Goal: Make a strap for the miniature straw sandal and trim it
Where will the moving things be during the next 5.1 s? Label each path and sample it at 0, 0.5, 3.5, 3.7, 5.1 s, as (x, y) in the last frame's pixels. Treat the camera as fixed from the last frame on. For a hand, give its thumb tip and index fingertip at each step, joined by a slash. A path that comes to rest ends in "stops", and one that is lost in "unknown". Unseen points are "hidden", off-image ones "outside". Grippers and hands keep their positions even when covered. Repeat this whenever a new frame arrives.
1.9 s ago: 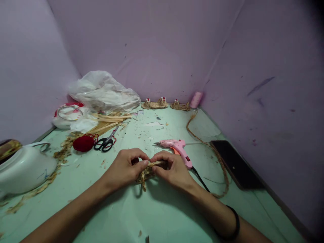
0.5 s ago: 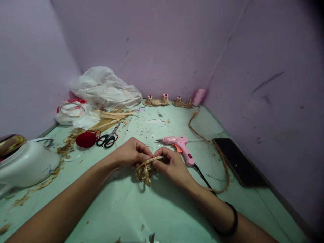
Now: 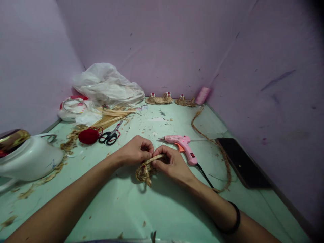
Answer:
miniature woven straw sandal: (145, 171) (144, 173) hidden (148, 143) (166, 125)
braided straw rope: (223, 154) (223, 154) hidden (190, 176) (192, 182)

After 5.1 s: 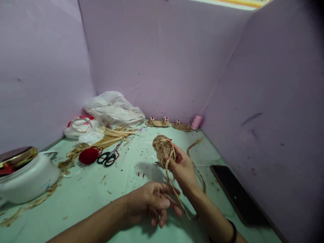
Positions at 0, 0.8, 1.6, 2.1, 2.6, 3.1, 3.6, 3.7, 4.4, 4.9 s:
miniature woven straw sandal: (164, 150) (149, 166) (147, 172) (148, 175) (148, 172) (149, 170) (148, 171) stops
braided straw rope: (186, 213) (93, 184) (64, 199) (64, 200) (66, 200) (70, 207) (78, 206) (78, 206) (100, 187) (91, 198)
left hand: (171, 204)/(179, 197) (108, 139)/(104, 138) (139, 172)/(137, 176) (135, 167)/(135, 161) (129, 167)/(132, 166) (138, 167)/(142, 173) (138, 165)/(139, 168) (140, 165)/(138, 167) stops
right hand: (165, 156)/(167, 141) (150, 173)/(149, 161) (148, 177)/(152, 163) (149, 180)/(150, 163) (149, 177)/(149, 160) (151, 173)/(147, 167) (149, 177)/(146, 166) (148, 177)/(146, 166) (150, 174)/(147, 167) (150, 173)/(145, 167)

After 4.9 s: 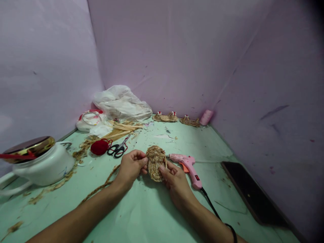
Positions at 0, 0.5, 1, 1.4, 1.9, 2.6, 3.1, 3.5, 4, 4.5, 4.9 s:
miniature woven straw sandal: (156, 163) (155, 164) (156, 167) (156, 167) (154, 167) (157, 169) (156, 173) (157, 175) (157, 173) (155, 167) (154, 168)
braided straw rope: (104, 186) (114, 171) (115, 169) (115, 169) (109, 179) (101, 187) (102, 187) (101, 187) (103, 187) (138, 179) (142, 169)
left hand: (150, 159)/(145, 158) (151, 161)/(147, 155) (151, 164)/(150, 158) (153, 164)/(150, 158) (151, 163)/(148, 157) (154, 167)/(148, 163) (154, 169)/(148, 165) (154, 170)/(149, 165) (154, 168)/(148, 164) (151, 163)/(144, 159) (151, 172)/(144, 170)
right hand: (159, 165)/(154, 160) (165, 163)/(158, 159) (163, 164)/(161, 164) (163, 162)/(162, 163) (160, 167)/(164, 158) (163, 164)/(165, 163) (170, 164)/(163, 156) (168, 163)/(164, 163) (170, 163)/(168, 158) (163, 168)/(164, 160) (160, 174)/(160, 161)

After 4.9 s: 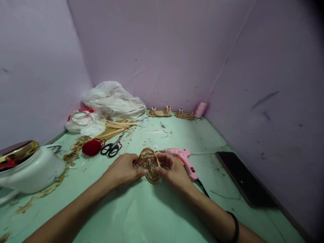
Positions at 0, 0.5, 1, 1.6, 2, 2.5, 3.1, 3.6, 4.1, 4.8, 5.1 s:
miniature woven straw sandal: (149, 165) (154, 173) (150, 164) (151, 167) (153, 167) (152, 165) (149, 169) (148, 172) (149, 165) (153, 160) (153, 158)
braided straw rope: (137, 166) (99, 183) (85, 181) (84, 180) (83, 179) (83, 178) (71, 180) (75, 181) (79, 182) (95, 179) (97, 180)
left hand: (146, 169)/(139, 168) (152, 161)/(161, 156) (146, 170)/(144, 169) (148, 162)/(151, 163) (149, 163)/(151, 164) (151, 165)/(152, 165) (146, 159)/(146, 159) (146, 158)/(147, 159) (142, 147)/(145, 150) (146, 159)/(143, 157) (146, 159)/(143, 157)
right hand: (155, 170)/(155, 157) (155, 169)/(151, 160) (156, 168)/(153, 158) (155, 170)/(152, 159) (158, 162)/(151, 159) (157, 161)/(156, 162) (154, 163)/(157, 162) (155, 161)/(155, 161) (150, 169)/(149, 158) (154, 162)/(153, 154) (154, 162)/(153, 154)

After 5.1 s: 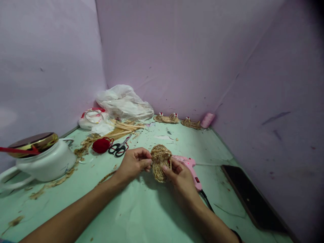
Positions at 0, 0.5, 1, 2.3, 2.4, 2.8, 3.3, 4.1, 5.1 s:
miniature woven straw sandal: (161, 163) (162, 162) (162, 162) (160, 166) (160, 166) (159, 166) (159, 166) (159, 168) (160, 171)
left hand: (154, 162)/(151, 160) (156, 159)/(154, 163) (156, 166)/(150, 160) (154, 165)/(149, 162) (154, 165)/(149, 162) (154, 165)/(148, 162) (154, 165)/(148, 162) (153, 167)/(149, 164) (153, 170)/(150, 166)
right hand: (161, 167)/(160, 159) (163, 166)/(161, 158) (162, 168)/(161, 159) (160, 170)/(158, 161) (160, 170)/(157, 162) (162, 170)/(158, 165) (161, 170)/(158, 164) (164, 163)/(161, 159) (169, 156)/(159, 165)

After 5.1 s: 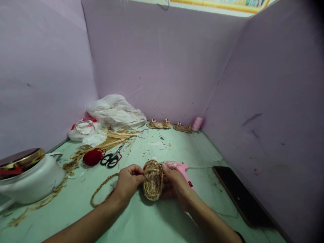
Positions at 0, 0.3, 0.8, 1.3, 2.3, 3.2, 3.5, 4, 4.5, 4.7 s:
miniature woven straw sandal: (153, 180) (152, 180) (152, 177) (152, 177) (154, 179) (152, 185) (152, 184) (152, 184) (149, 188) (150, 188)
braided straw rope: (96, 192) (96, 192) (95, 191) (96, 192) (96, 193) (97, 192) (97, 192) (98, 191) (98, 190) (101, 185)
right hand: (160, 163)/(152, 173) (162, 161)/(154, 173) (160, 165)/(153, 179) (160, 165)/(152, 176) (159, 175)/(157, 163) (157, 177)/(156, 170) (158, 175)/(155, 171) (159, 175)/(156, 171) (158, 177)/(155, 175) (159, 177)/(155, 175)

